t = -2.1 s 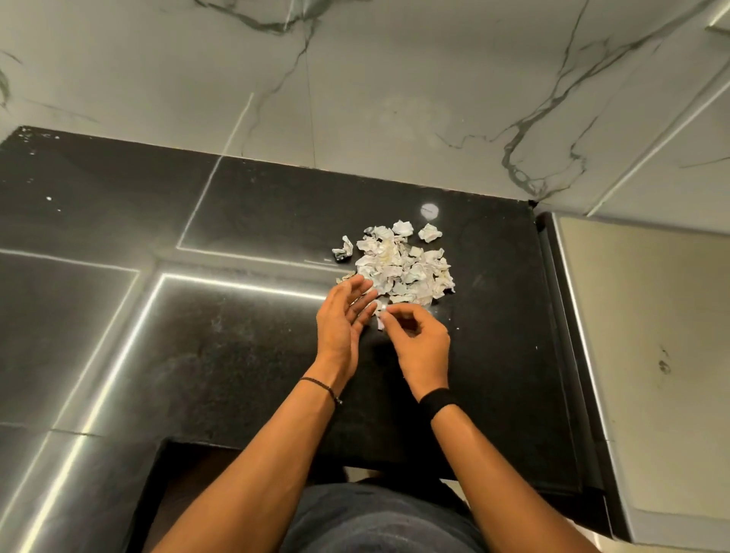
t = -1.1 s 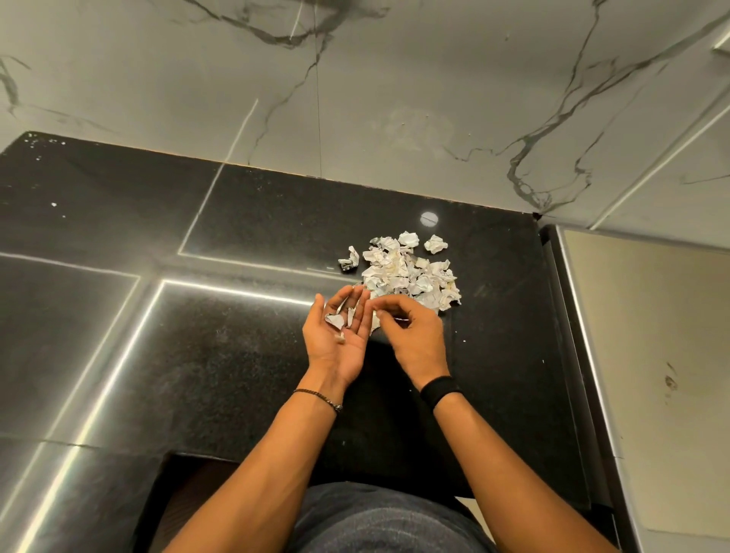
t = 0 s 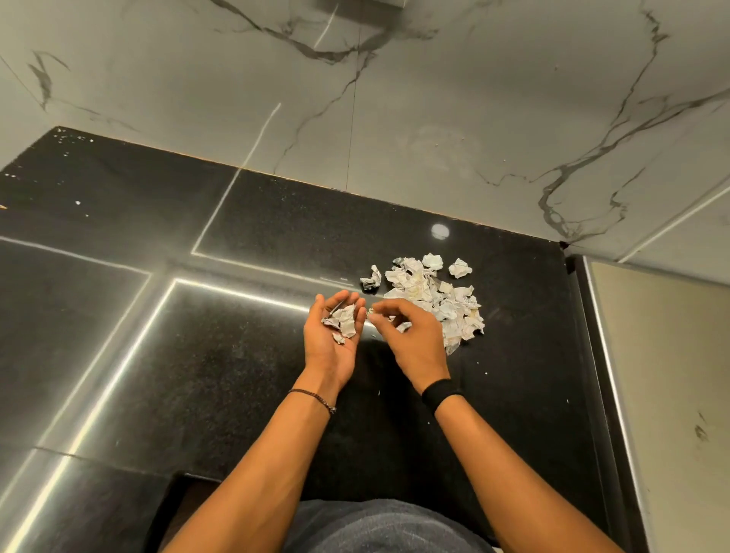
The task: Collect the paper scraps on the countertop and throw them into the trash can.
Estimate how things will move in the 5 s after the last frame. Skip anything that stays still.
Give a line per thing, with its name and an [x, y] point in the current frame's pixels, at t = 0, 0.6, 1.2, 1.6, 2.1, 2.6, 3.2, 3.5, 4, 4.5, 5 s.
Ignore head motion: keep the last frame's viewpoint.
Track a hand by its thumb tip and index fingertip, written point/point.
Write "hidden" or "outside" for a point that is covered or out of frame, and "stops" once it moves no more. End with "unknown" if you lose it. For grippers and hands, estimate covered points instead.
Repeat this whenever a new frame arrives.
handful of white paper scraps: [341, 322] [325, 314] [324, 310] [329, 305] [337, 307] [339, 304] [323, 297] [334, 293] [354, 277] [375, 276] [359, 283]
left hand: [325, 297]/[351, 298] [312, 290]/[335, 288] [311, 290]/[334, 281] [314, 281]/[338, 276] [324, 286]/[348, 278] [325, 282]/[349, 276] [307, 275]/[331, 268] [320, 267]/[342, 265] [342, 253]/[367, 252] [361, 249]/[383, 248] [346, 255]/[369, 252]
right hand: [373, 316]/[373, 311] [375, 322]/[368, 321] [366, 311]/[360, 298] [361, 301]/[355, 290] [377, 338]/[370, 321] [367, 315]/[364, 297] [371, 285]/[365, 276] [365, 277]/[363, 263] [415, 266]/[411, 258] [403, 251]/[400, 242] [415, 255]/[412, 254]

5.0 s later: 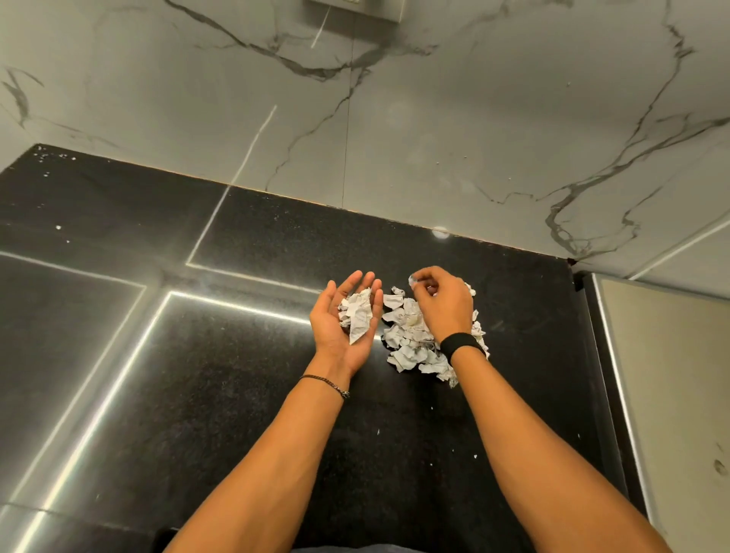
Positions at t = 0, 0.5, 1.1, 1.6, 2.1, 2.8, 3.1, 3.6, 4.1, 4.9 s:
handful of white paper scraps: [356, 314] [382, 316] [317, 518] outside outside hidden hidden hidden hidden hidden
left hand: [341, 283]/[366, 279] [369, 284]/[394, 275] [286, 486]/[311, 460] outside outside/[258, 549] outside outside outside [447, 428]/[454, 408] [438, 340]/[448, 339]
right hand: [415, 281]/[412, 280] [434, 289]/[416, 279] [338, 469]/[319, 452] outside outside/[273, 546] outside outside outside [488, 435]/[492, 422] [491, 395]/[494, 386]

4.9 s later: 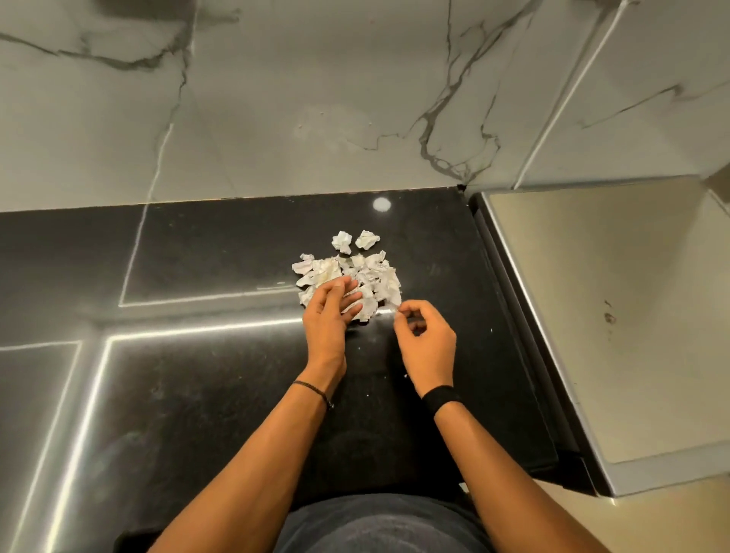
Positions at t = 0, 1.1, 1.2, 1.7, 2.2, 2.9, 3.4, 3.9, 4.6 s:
handful of white paper scraps: hidden [354, 308] [355, 309] [375, 313] [373, 316] [376, 303] [388, 292] [361, 302] [367, 297]
left hand: [339, 284]/[350, 281] [336, 270]/[365, 273] [336, 273]/[366, 276] [355, 275]/[383, 277] [350, 285]/[374, 282] [351, 275]/[372, 270] [363, 264]/[384, 260] [332, 276]/[354, 270] [338, 269]/[360, 263]
right hand: [399, 316]/[399, 308] [380, 298]/[377, 292] [405, 290]/[403, 286] [416, 283]/[411, 275] [397, 279]/[392, 273] [386, 265]/[381, 256] [398, 273]/[394, 262] [391, 266]/[388, 263] [401, 260]/[396, 258]

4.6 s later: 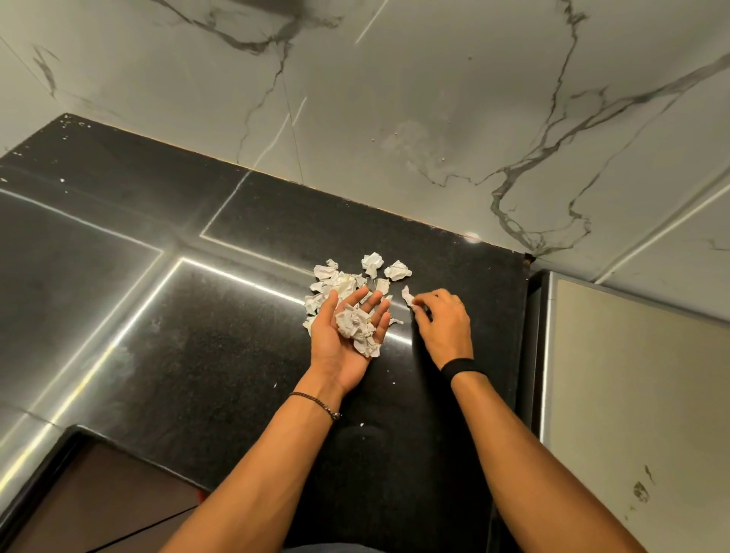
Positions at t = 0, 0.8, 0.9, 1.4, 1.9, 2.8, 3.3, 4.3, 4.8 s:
handful of white paper scraps: [358, 330] [353, 319] [354, 319] [337, 305] [331, 305] [273, 292] [293, 287] outside [148, 542]
left hand: [341, 291]/[370, 293] [336, 284]/[365, 286] [337, 283]/[365, 286] [324, 275]/[350, 273] [308, 277]/[338, 277] [257, 270]/[283, 266] [273, 262]/[303, 259] outside/[96, 551] unknown
right hand: [417, 307]/[414, 302] [404, 277]/[394, 271] [413, 276]/[406, 269] [378, 254]/[372, 242] [337, 267]/[337, 251] [332, 244]/[330, 240] [327, 254]/[319, 244] outside unknown

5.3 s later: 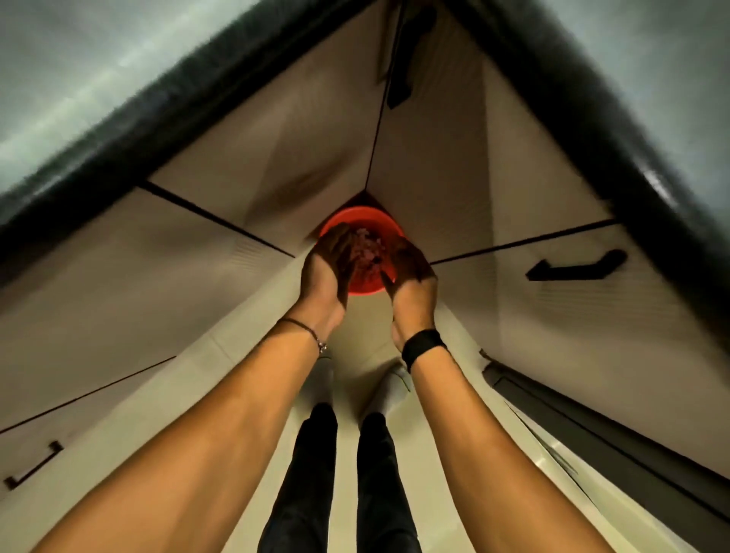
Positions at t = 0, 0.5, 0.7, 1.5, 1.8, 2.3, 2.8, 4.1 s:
left hand: [338, 238]/[352, 232] [568, 224]/[596, 194] unknown
right hand: [394, 255]/[389, 244] outside unknown

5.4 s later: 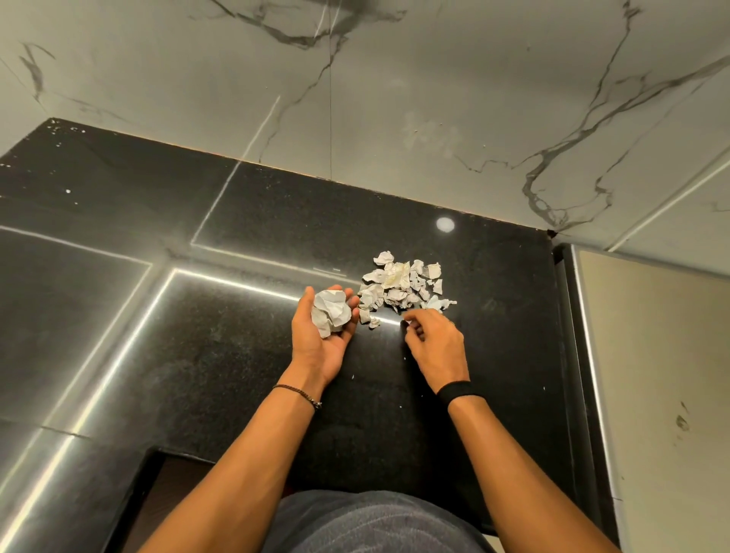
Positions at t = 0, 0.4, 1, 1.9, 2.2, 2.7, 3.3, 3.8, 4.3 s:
handful of white paper scraps: [331, 311] [342, 311] [322, 313] [315, 308] [325, 301] [324, 299] [319, 293] [333, 286] [334, 291]
left hand: [317, 290]/[344, 292] [323, 290]/[355, 290] [303, 297]/[334, 289] [296, 292]/[319, 279] [298, 285]/[329, 274] [297, 282]/[330, 271] [297, 279]/[326, 268] [311, 272]/[337, 263] [310, 274]/[341, 268]
right hand: [410, 327]/[404, 318] [414, 331]/[408, 322] [370, 329]/[368, 313] [363, 332]/[363, 329] [338, 318]/[339, 302] [351, 310]/[354, 299] [367, 290]/[368, 288] [359, 267]/[357, 266] [364, 293]/[364, 288]

